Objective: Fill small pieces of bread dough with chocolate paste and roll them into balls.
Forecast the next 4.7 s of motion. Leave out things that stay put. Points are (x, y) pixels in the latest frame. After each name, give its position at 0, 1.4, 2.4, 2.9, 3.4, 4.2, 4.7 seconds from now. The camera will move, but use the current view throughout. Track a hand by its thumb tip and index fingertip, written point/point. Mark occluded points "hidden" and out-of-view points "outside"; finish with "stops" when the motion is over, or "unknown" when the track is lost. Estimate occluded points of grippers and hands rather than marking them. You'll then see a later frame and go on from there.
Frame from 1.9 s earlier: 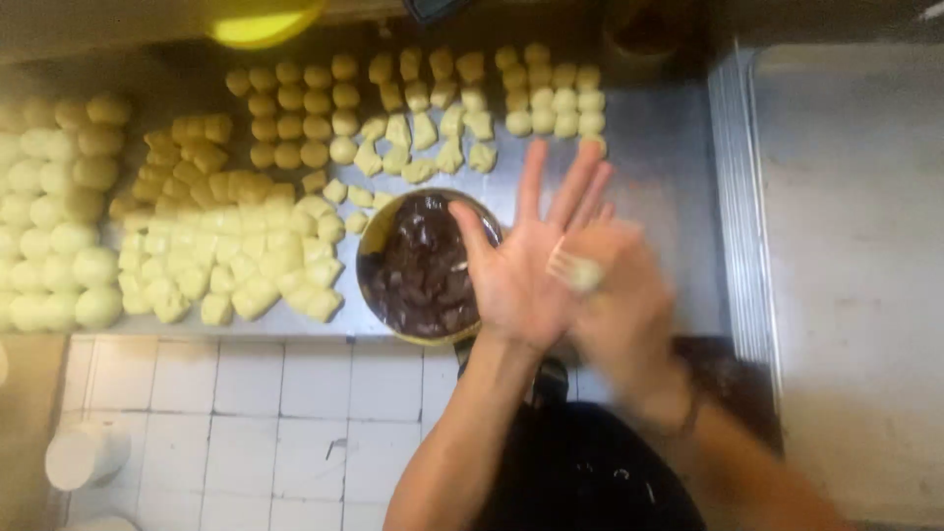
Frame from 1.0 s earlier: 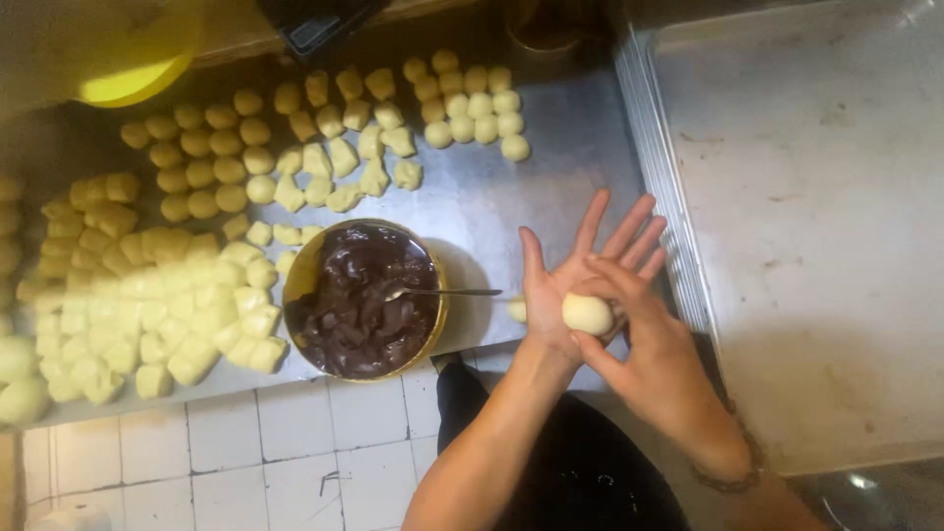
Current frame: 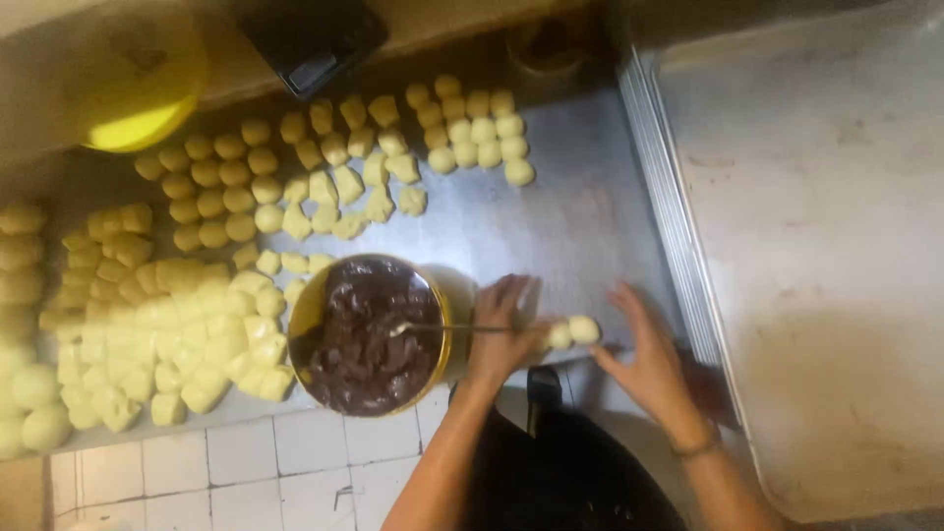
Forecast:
metal spoon: (450, 327) (450, 327) (411, 317) (392, 312) (390, 315) (414, 332) (370, 346)
small dough ball: (519, 171) (505, 289) (209, 472) (239, 461) (288, 419) (290, 433) (315, 406)
left hand: (547, 321)/(536, 272) (494, 301)/(496, 263) (235, 485)/(201, 448) (260, 484)/(237, 436) (307, 428)/(284, 395) (300, 439)/(287, 404) (323, 423)/(328, 373)
right hand: (588, 351)/(613, 281) (543, 293)/(532, 248) (422, 324)/(400, 311) (408, 310)/(406, 302) (416, 325)/(403, 314) (434, 343)/(431, 342) (405, 359)/(401, 354)

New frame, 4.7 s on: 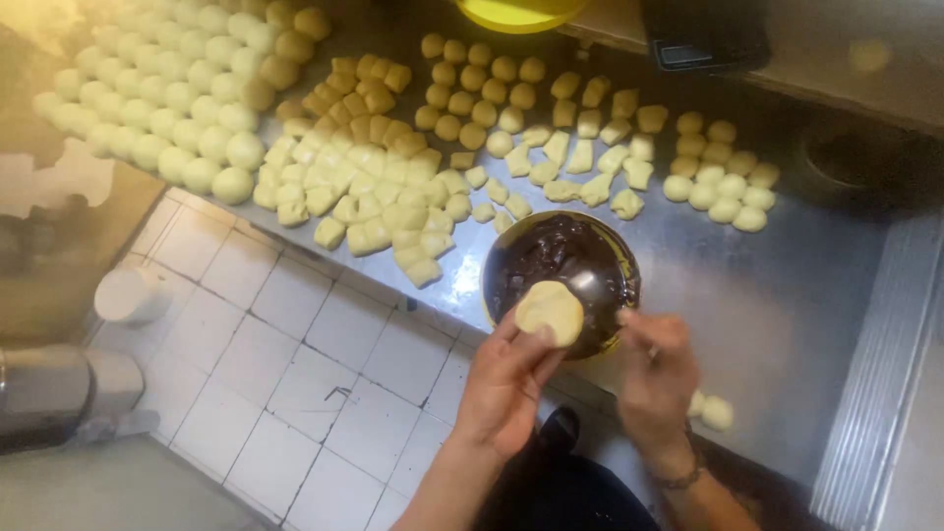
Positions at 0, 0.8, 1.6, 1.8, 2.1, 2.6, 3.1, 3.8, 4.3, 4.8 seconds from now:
metal spoon: (605, 295) hidden (616, 312) stops
small dough ball: (549, 314) (540, 315) (560, 343) (567, 338) (575, 335) (586, 342) (596, 325) (618, 355) (627, 357) (640, 345)
left hand: (545, 331)/(549, 295) (555, 353)/(527, 282) (571, 370)/(584, 335) (567, 359)/(579, 323) (581, 367)/(580, 327) (597, 360)/(576, 266) (591, 310)/(612, 296) (559, 261)/(662, 224) (554, 243)/(666, 208) (565, 243)/(654, 220)
right hand: (633, 324)/(638, 318) (588, 314)/(572, 299) (604, 360)/(608, 341) (596, 348)/(593, 335) (603, 377)/(618, 332) (622, 366)/(631, 347) (614, 363)/(631, 333) (590, 337)/(604, 316) (607, 346)/(632, 322) (658, 372)/(701, 283)

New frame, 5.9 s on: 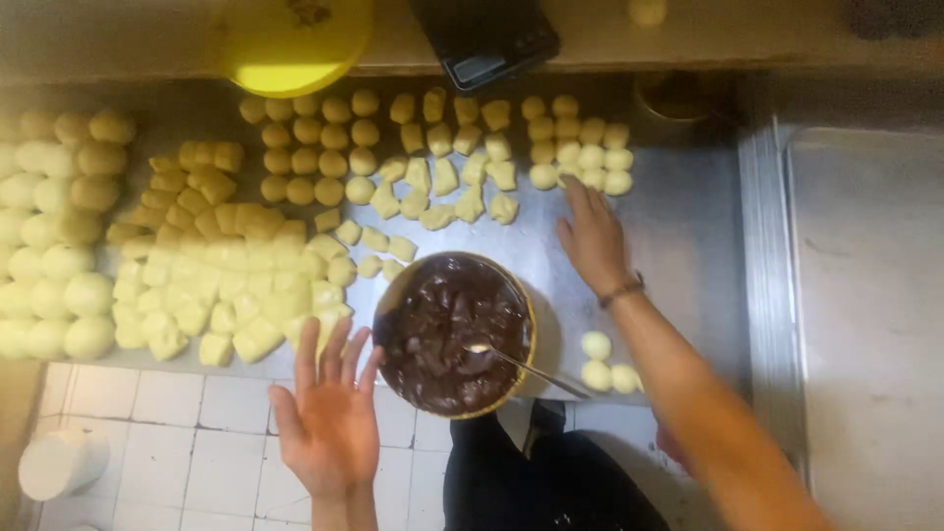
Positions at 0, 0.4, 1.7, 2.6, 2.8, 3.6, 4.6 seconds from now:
metal spoon: (527, 369) (527, 369) (527, 369) (440, 360) (457, 360) (453, 346) (423, 370)
small dough ball: (544, 176) (529, 177) (554, 406) (232, 440) (235, 438) (287, 436) (329, 435)
left hand: (269, 389)/(317, 321) (353, 348)/(355, 307) (572, 396)/(568, 373) (277, 446)/(239, 390) (278, 448)/(235, 396) (272, 448)/(292, 394) (348, 437)/(346, 359)
right hand: (562, 225)/(562, 181) (537, 181)/(550, 144) (618, 274)/(524, 249) (476, 368)/(465, 363) (487, 365)/(480, 356) (485, 346)/(475, 331) (452, 360)/(444, 329)

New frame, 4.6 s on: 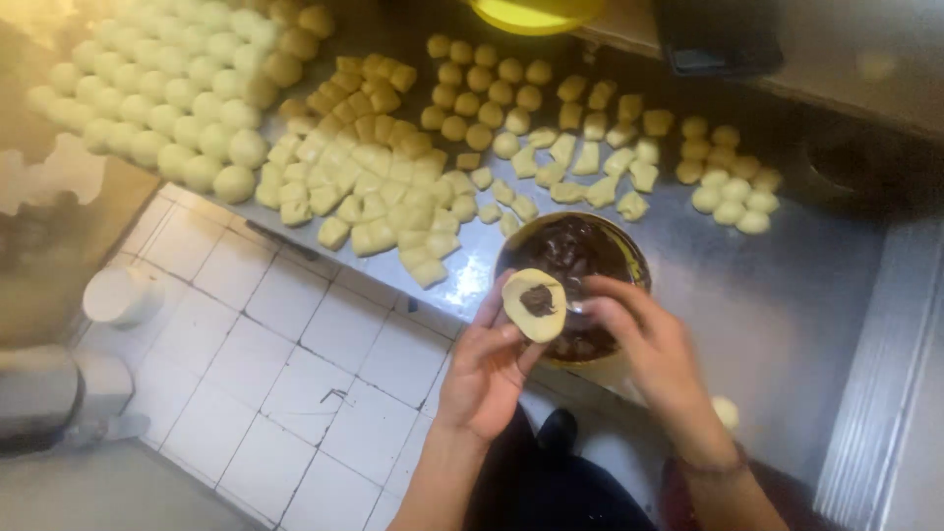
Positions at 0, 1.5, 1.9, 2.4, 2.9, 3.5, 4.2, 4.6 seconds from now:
metal spoon: (577, 307) hidden hidden hidden hidden hidden (651, 322) (651, 322)
small dough ball: (534, 304) (603, 324) (594, 328) (612, 306) (671, 339) (727, 359) (726, 367) (710, 370)
left hand: (509, 329)/(511, 274) (594, 341)/(585, 295) (595, 338)/(592, 288) (531, 237)/(641, 215) (551, 245)/(673, 205) (629, 243)/(739, 220) (497, 269)/(565, 218) (424, 263)/(485, 220)
right hand: (605, 308)/(604, 282) (616, 354)/(631, 336) (616, 347)/(618, 329) (615, 339)/(630, 330) (641, 316)/(666, 294) (682, 395)/(761, 302) (705, 376)/(749, 326) (708, 333)/(743, 297)

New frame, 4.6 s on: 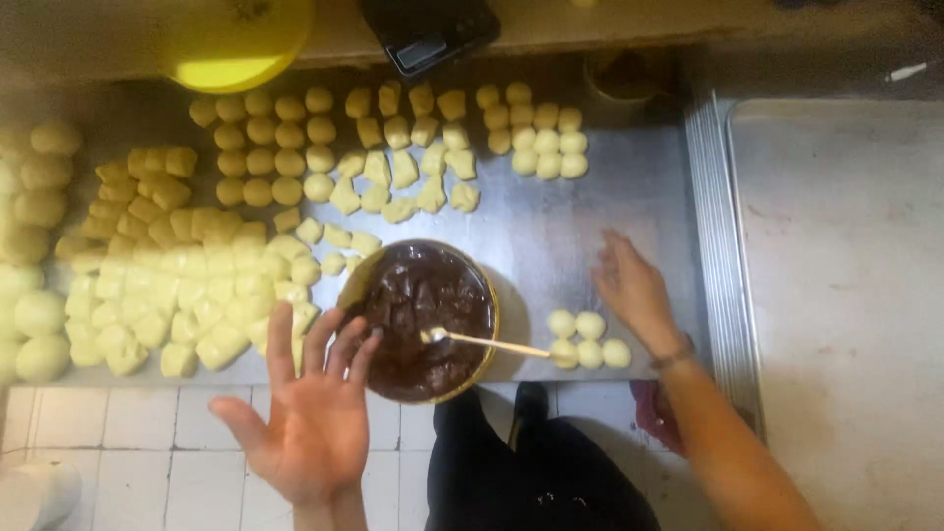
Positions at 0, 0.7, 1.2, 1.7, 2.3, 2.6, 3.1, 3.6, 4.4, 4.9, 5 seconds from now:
metal spoon: (488, 344) (488, 344) (488, 344) (488, 344) (484, 326) (470, 301) (447, 319) (429, 331) (467, 316) (488, 308) (488, 308)
small dough ball: (549, 165) (574, 188) (576, 292) (533, 304) (237, 342) (223, 368) (243, 380) (388, 347) (431, 346) (415, 388) (430, 375)
left hand: (208, 406)/(286, 304) (386, 331)/(394, 289) (566, 289)/(564, 264) (524, 339)/(511, 278) (272, 379)/(231, 321) (258, 413)/(182, 359) (241, 424)/(208, 373) (398, 385)/(387, 319) (414, 409)/(390, 333) (417, 413)/(415, 388) (415, 408)/(425, 373)
right hand: (584, 283)/(600, 236) (606, 189)/(620, 152) (586, 325)/(632, 225) (559, 249)/(542, 249) (523, 362)/(519, 294) (507, 336)/(489, 322) (465, 323)/(452, 311) (474, 346)/(463, 331) (486, 304)/(479, 301) (455, 392)/(448, 308) (459, 367)/(455, 345)

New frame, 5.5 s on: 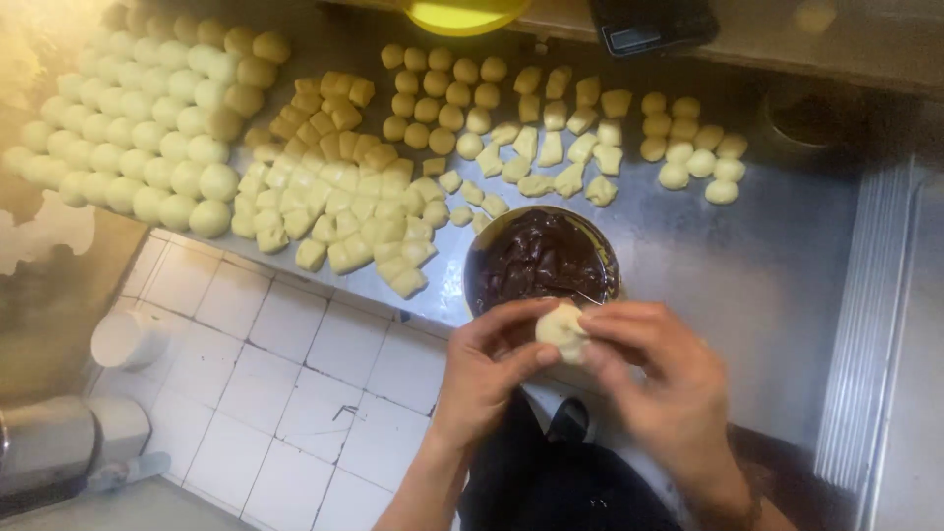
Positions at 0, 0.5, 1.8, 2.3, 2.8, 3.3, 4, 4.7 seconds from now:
small dough ball: (563, 332) (581, 331) (659, 317) (838, 349) (798, 346) (760, 319) (731, 319) hidden
small dough ball: (721, 192) (721, 192) (721, 192) (721, 192) (721, 192) (721, 192) (724, 191) (657, 264)
left hand: (557, 366)/(552, 304) (567, 336)/(561, 267) (533, 241)/(639, 194) (643, 228)/(750, 204) (639, 403)/(644, 395) (628, 345)/(620, 308) (689, 422)/(705, 391) (612, 237)/(651, 228)
right hand: (587, 353)/(591, 323) (598, 350)/(600, 335) (606, 294)/(632, 270) (684, 380)/(736, 285) (723, 360)/(734, 337) (708, 335)/(733, 303) (754, 194)/(767, 172) (717, 272)/(713, 239)

